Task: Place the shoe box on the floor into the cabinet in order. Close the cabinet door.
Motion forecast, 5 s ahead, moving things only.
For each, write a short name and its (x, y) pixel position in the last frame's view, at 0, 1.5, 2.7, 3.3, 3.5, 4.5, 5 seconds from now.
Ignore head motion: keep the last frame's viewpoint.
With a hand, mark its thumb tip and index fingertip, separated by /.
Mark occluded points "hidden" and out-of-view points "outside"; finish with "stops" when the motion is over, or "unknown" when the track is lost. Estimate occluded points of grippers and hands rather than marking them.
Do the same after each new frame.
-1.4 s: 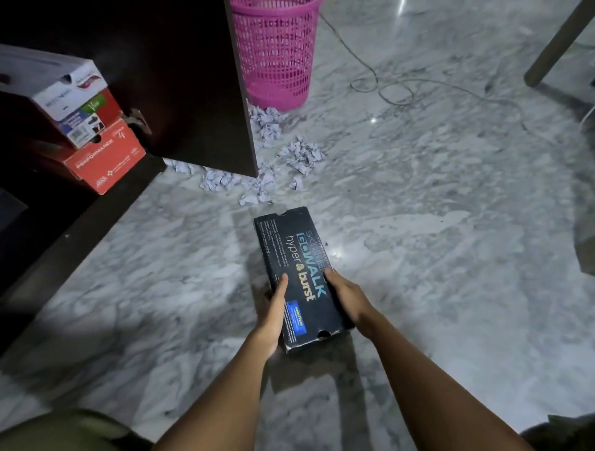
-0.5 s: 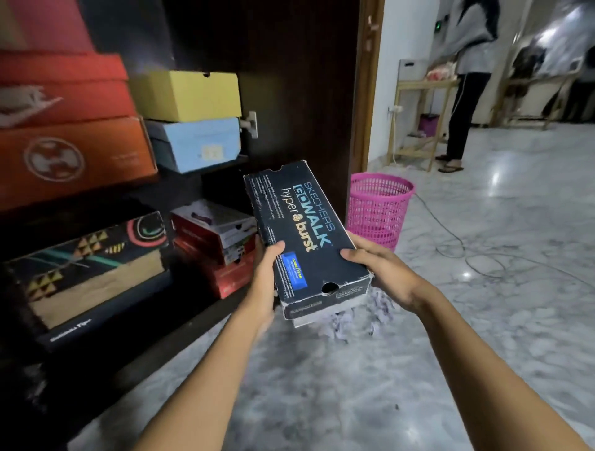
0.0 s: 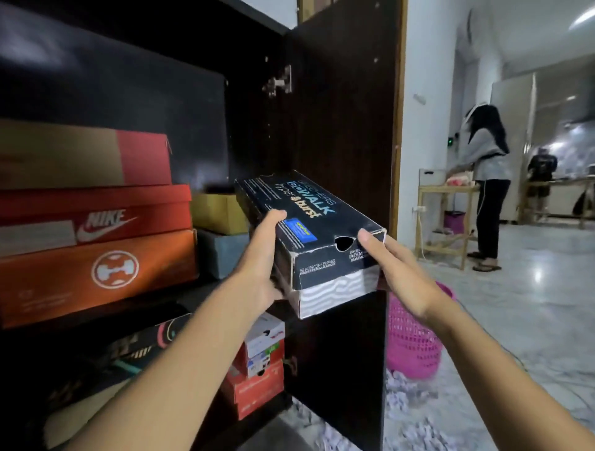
black Skechers shoe box: (311, 242) (247, 164) (273, 144) hidden hidden hidden hidden
dark cabinet door with silver handle: (340, 186) (340, 186) (351, 166) (297, 149) (269, 150) (240, 169) (243, 183)
left hand: (296, 218)/(308, 236) (242, 149)/(230, 154) (360, 133)/(353, 124) (294, 139)/(276, 92) (247, 139)/(229, 95) (179, 160)/(169, 146) (55, 57)/(29, 28)
right hand: (360, 233)/(341, 234) (252, 177)/(264, 165) (378, 177)/(390, 172) (286, 199)/(290, 174) (237, 201)/(247, 172) (199, 204)/(207, 174) (92, 223)/(79, 215)

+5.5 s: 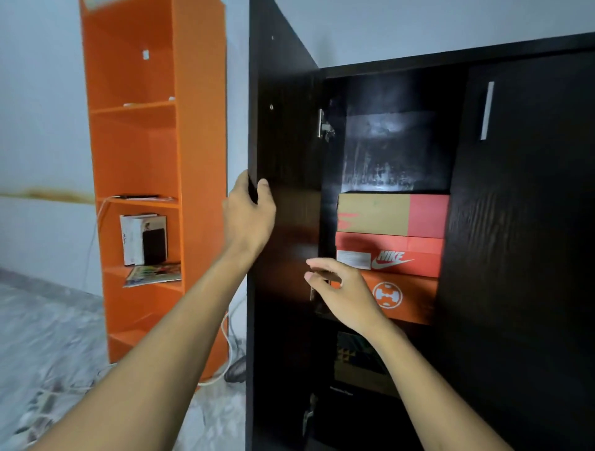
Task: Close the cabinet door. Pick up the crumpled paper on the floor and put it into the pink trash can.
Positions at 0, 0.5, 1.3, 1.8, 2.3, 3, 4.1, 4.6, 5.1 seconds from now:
dark cabinet door with silver handle: (284, 228) (358, 244) (363, 225) (361, 225) (361, 225) hidden hidden hidden hidden
left hand: (261, 177)/(262, 174) (406, 216)/(402, 183) (409, 241)/(416, 212) (443, 257)/(446, 233) outside outside outside outside outside
right hand: (306, 274)/(304, 262) (395, 281)/(405, 250) (428, 273)/(439, 241) (463, 288)/(468, 262) outside outside outside outside outside

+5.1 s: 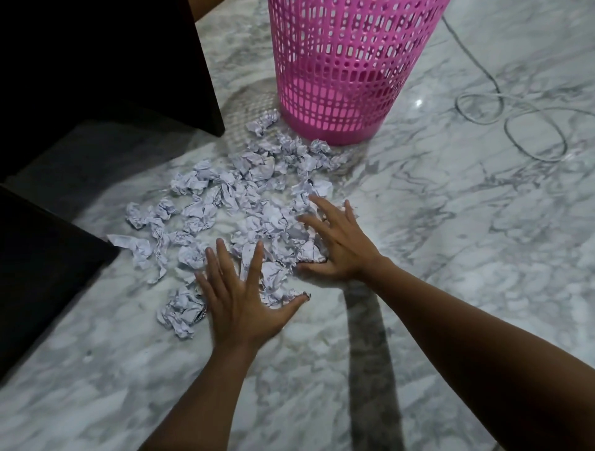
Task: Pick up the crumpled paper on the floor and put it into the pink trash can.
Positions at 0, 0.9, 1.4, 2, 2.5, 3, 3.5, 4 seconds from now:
handful of crumpled white paper: (265, 284) (259, 270) (257, 268) (259, 269) (255, 270) (251, 257) (242, 251) (238, 243)
handful of crumpled white paper: (310, 244) (325, 230) (345, 208) (318, 232) (288, 246) (298, 240) (284, 264) (295, 250)
left hand: (306, 297)/(258, 241) (270, 271)/(259, 256) (277, 267)/(261, 257) (267, 266)/(259, 259) (264, 268)/(258, 266) (268, 252)/(257, 241) (256, 246)/(253, 241) (258, 238)/(250, 252)
right hand: (296, 262)/(298, 214) (312, 232)/(316, 225) (327, 220)/(340, 213) (310, 238)/(313, 218) (288, 254)/(274, 238) (299, 238)/(293, 224) (272, 275)/(279, 259) (289, 261)/(292, 253)

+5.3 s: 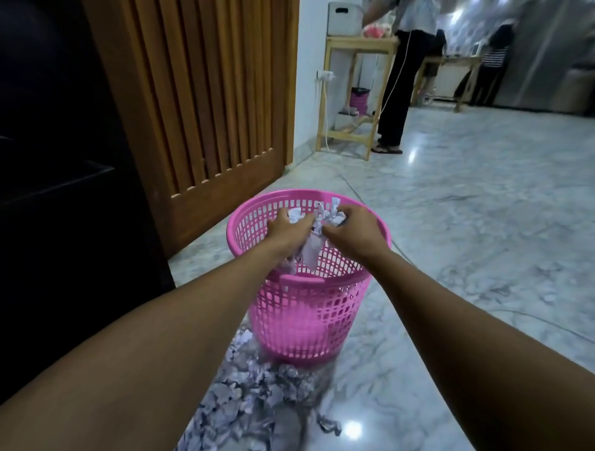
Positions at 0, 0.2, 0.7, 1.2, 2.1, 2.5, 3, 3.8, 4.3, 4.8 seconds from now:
handful of crumpled white paper: (330, 216) (322, 226) hidden hidden hidden hidden hidden hidden hidden hidden
handful of crumpled white paper: hidden hidden hidden hidden outside outside outside outside outside (208, 448)
left hand: (314, 209)/(293, 213) (297, 237)/(289, 238) (274, 318)/(253, 285) outside outside outside outside outside outside outside
right hand: (326, 224)/(324, 223) (311, 234)/(319, 217) (310, 343)/(313, 319) outside/(282, 411) outside/(210, 425) outside/(185, 443) outside outside/(185, 439) outside outside/(206, 438)

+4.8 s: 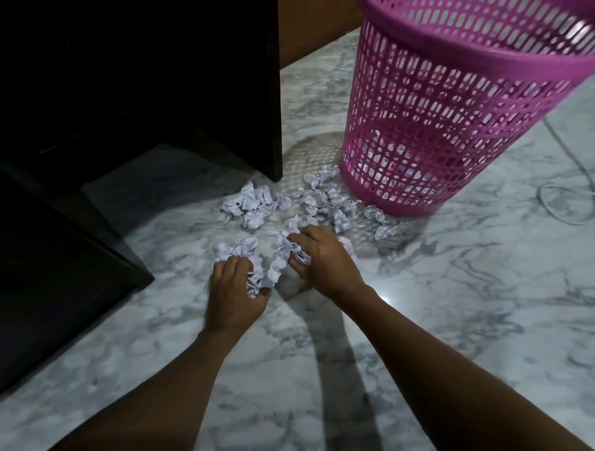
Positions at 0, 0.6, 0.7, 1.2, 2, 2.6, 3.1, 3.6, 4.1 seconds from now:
handful of crumpled white paper: (246, 268) (249, 271) (251, 271) (300, 298) (325, 321) (318, 235) outside outside hidden
handful of crumpled white paper: (292, 248) (320, 254) (318, 252) (341, 238) (360, 239) (372, 188) outside outside (470, 11)
left hand: (265, 283)/(252, 276) (268, 284)/(254, 279) (269, 282)/(255, 279) (311, 312)/(298, 303) (343, 348)/(329, 325) (332, 244)/(317, 240) outside outside (439, 8)/(417, 19)
right hand: (293, 259)/(291, 240) (318, 263)/(317, 246) (319, 262)/(317, 252) (339, 248)/(339, 235) (355, 249)/(359, 235) (364, 196)/(365, 184) outside outside (464, 5)/outside

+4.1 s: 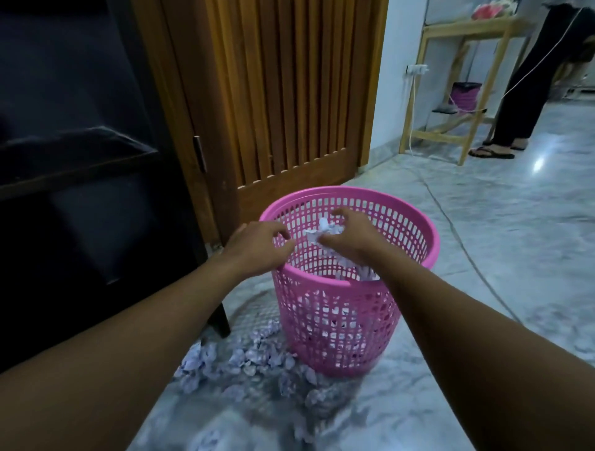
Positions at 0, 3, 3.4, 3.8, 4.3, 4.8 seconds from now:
handful of crumpled white paper: (195, 364) (220, 361) (219, 367) (214, 364) (212, 382) (210, 375)
handful of crumpled white paper: (265, 358) (247, 368) (246, 370) (240, 360) (245, 393) (244, 394)
left hand: (298, 240)/(293, 240) (235, 389)/(223, 337) (229, 376)/(230, 358) (221, 378)/(221, 370) (221, 382)/(216, 384) (220, 380)/(214, 382)
right hand: (317, 235)/(330, 211) (233, 377)/(245, 351) (240, 374)/(243, 356) (238, 368)/(241, 347) (242, 396)/(246, 386) (231, 401)/(243, 379)

